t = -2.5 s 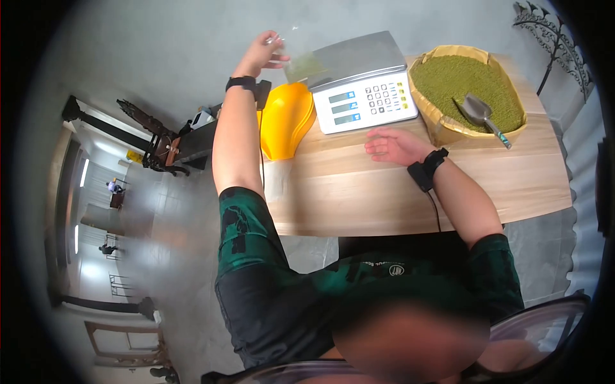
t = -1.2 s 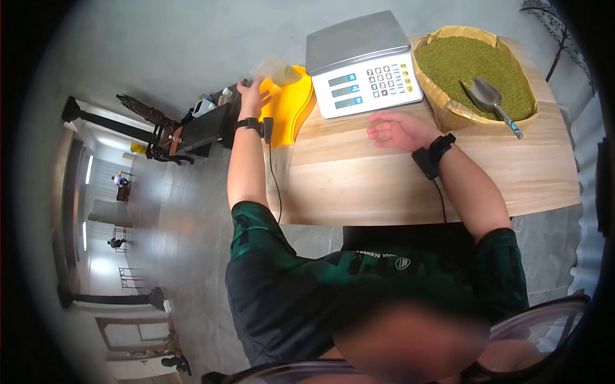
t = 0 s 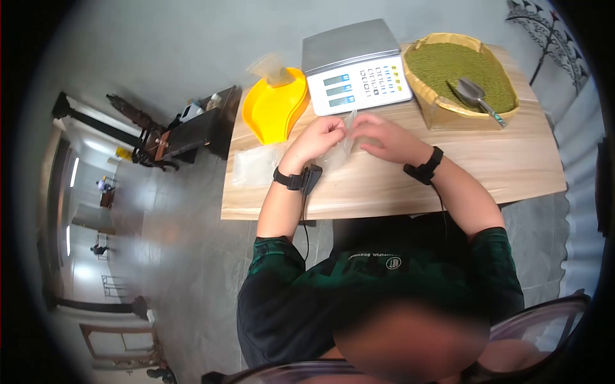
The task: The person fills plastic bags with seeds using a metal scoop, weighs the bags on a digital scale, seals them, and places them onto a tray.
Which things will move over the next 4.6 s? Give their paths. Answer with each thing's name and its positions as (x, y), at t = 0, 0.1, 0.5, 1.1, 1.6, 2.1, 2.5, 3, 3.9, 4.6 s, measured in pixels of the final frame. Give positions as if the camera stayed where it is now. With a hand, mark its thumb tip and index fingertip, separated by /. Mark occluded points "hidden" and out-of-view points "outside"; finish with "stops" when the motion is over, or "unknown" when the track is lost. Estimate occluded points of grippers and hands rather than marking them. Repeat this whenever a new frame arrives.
clear plastic zip bag: (340, 142) (353, 133) (350, 134) (349, 139) (352, 143) (352, 138) (354, 140) (355, 135) (353, 134) (351, 131)
metal scoop: (473, 94) (473, 94) (473, 94) (473, 94) (473, 94) (473, 94) (473, 94) (468, 91) (510, 95) (491, 88)
left hand: (344, 132)/(340, 140) (349, 129)/(346, 136) (361, 158)/(358, 113) (361, 163)/(353, 102) (362, 167)/(356, 104) (359, 164)/(353, 102) (364, 163)/(363, 110) (360, 160)/(355, 104) (360, 155)/(354, 104) (360, 151)/(349, 101)
right hand: (365, 144)/(356, 136) (370, 148)/(363, 142) (369, 151)/(367, 149) (368, 160)/(367, 156) (367, 162)/(360, 155) (366, 160)/(351, 141) (373, 160)/(360, 147) (468, 96)/(478, 95) (516, 97)/(525, 99) (496, 97)/(502, 103)

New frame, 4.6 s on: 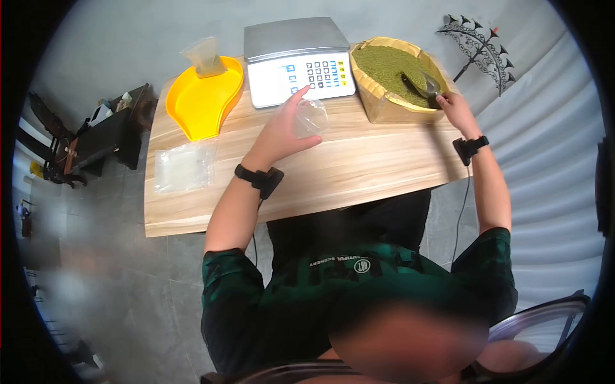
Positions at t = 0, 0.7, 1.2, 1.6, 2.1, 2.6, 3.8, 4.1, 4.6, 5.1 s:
clear plastic zip bag: (308, 120) (311, 119) (315, 123) (313, 136) (312, 140) (314, 134) (316, 135) (316, 134) (316, 134) (310, 137)
metal scoop: (430, 88) (437, 82) (375, 107) (354, 133) (346, 132) (383, 107) (419, 73) (431, 77) (429, 78) (353, 135)
left hand: (317, 141)/(308, 88) (321, 141)/(308, 87) (323, 146)/(313, 90) (326, 157)/(326, 102) (325, 157)/(329, 106) (321, 153)/(324, 102) stops
right hand: (438, 96)/(442, 101) (444, 101)/(444, 108) (403, 130)/(400, 130) (389, 140)/(390, 139) (379, 134)/(381, 125) (416, 119)/(413, 120) (427, 85)/(428, 92) (439, 98)/(438, 106) (440, 100)/(437, 105) (384, 149)/(382, 146)

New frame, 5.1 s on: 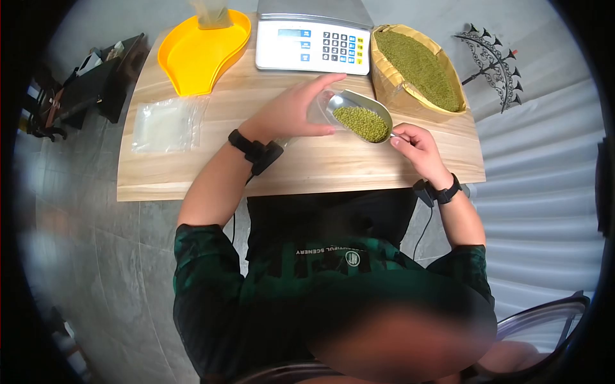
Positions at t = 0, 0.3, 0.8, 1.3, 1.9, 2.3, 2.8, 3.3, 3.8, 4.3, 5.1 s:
metal scoop: (363, 118) (360, 113) (357, 109) (435, 91) (428, 80) (438, 81) (454, 77) (453, 80) (450, 86) (372, 117) (358, 107)
left hand: (330, 131)/(344, 77) (329, 129)/(342, 77) (331, 129)/(341, 77) (328, 126)/(340, 77) (329, 129)/(342, 78) (328, 129)/(341, 77) (328, 128)/(339, 90) (329, 126)/(331, 97) stops
right hand: (394, 139)/(391, 136) (393, 127)/(395, 123) (393, 119)/(398, 114) (452, 111)/(454, 110) (434, 87)/(438, 89) (443, 93)/(445, 98) (457, 98)/(454, 102) (457, 102)/(454, 106) (454, 109)/(451, 111) (399, 142)/(396, 138) (391, 117)/(394, 111)

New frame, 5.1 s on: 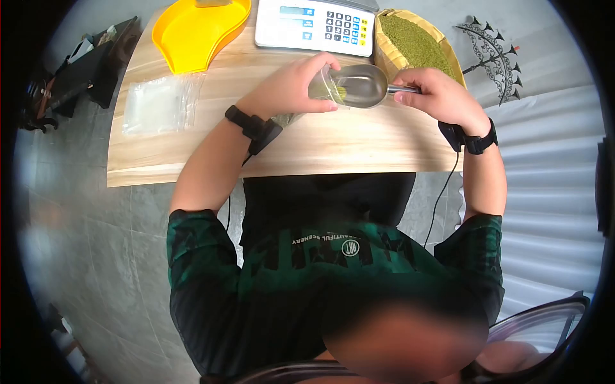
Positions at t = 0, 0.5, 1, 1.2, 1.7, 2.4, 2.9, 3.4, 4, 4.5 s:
metal scoop: (363, 86) (412, 73) (423, 63) (411, 50) (425, 49) (455, 65) (394, 82) (365, 96) (361, 89) (447, 84)
right hand: (398, 99)/(400, 93) (439, 99)/(437, 101) (438, 76)/(441, 81) (421, 60)/(424, 63) (430, 63)/(432, 68) (459, 88)/(456, 92) (414, 114)/(409, 113) (397, 114)/(396, 108) (400, 104)/(398, 95) (462, 98)/(462, 101)

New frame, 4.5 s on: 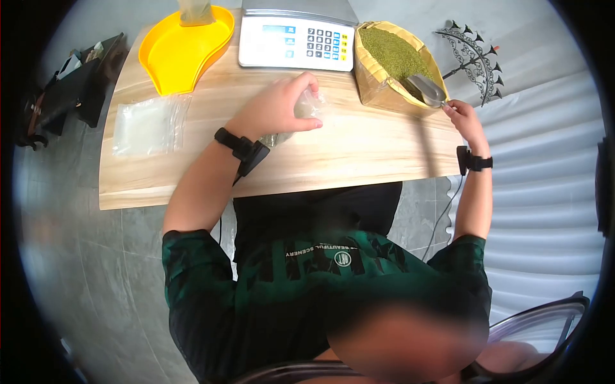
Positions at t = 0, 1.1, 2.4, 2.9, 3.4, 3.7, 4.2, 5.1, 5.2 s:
clear plastic zip bag: (304, 108) (305, 108) (303, 107) (307, 111) (304, 112) (296, 120) (291, 119) (282, 114) (281, 108)
metal scoop: (429, 92) (434, 70) (346, 113) (341, 106) (394, 84) (413, 83) (419, 87) stops
left hand: (317, 122)/(313, 93) (316, 122)/(314, 93) (315, 123)/(312, 92) (315, 125)/(311, 92) (312, 125)/(309, 96) (313, 118)/(312, 98) (309, 93)/(311, 95) (282, 81)/(297, 74) (277, 74)/(293, 65)
right hand: (444, 105)/(443, 108) (436, 94)/(433, 98) (377, 133)/(375, 130) (375, 112)/(376, 107) (421, 104)/(419, 107) (425, 99)/(428, 98) (375, 117)/(384, 102) (320, 129)/(319, 130) (319, 125)/(319, 127)

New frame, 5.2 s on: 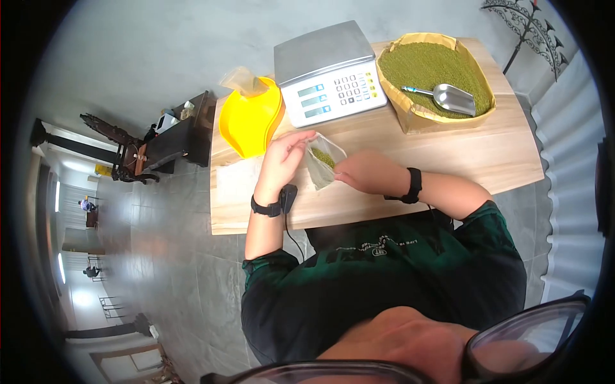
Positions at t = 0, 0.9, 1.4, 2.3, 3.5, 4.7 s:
clear plastic zip bag: (323, 160) (305, 36) (313, 38) stops
metal scoop: (450, 99) (450, 99) (450, 99) (450, 99) (465, 105) (465, 98)
empty clear plastic bag: hidden hidden hidden hidden (236, 179) (326, 153)
left hand: (299, 147)/(312, 133) (278, 10)/(278, 18) (287, 14)/(282, 24) (270, 58)/(272, 49) (256, 185)/(250, 186) (356, 149)/(356, 154)
right hand: (339, 177)/(345, 175) (312, 9)/(314, 9) (310, 9)/(311, 7) (335, 19)/(331, 8) (480, 123)/(477, 116) (372, 153)/(369, 155)

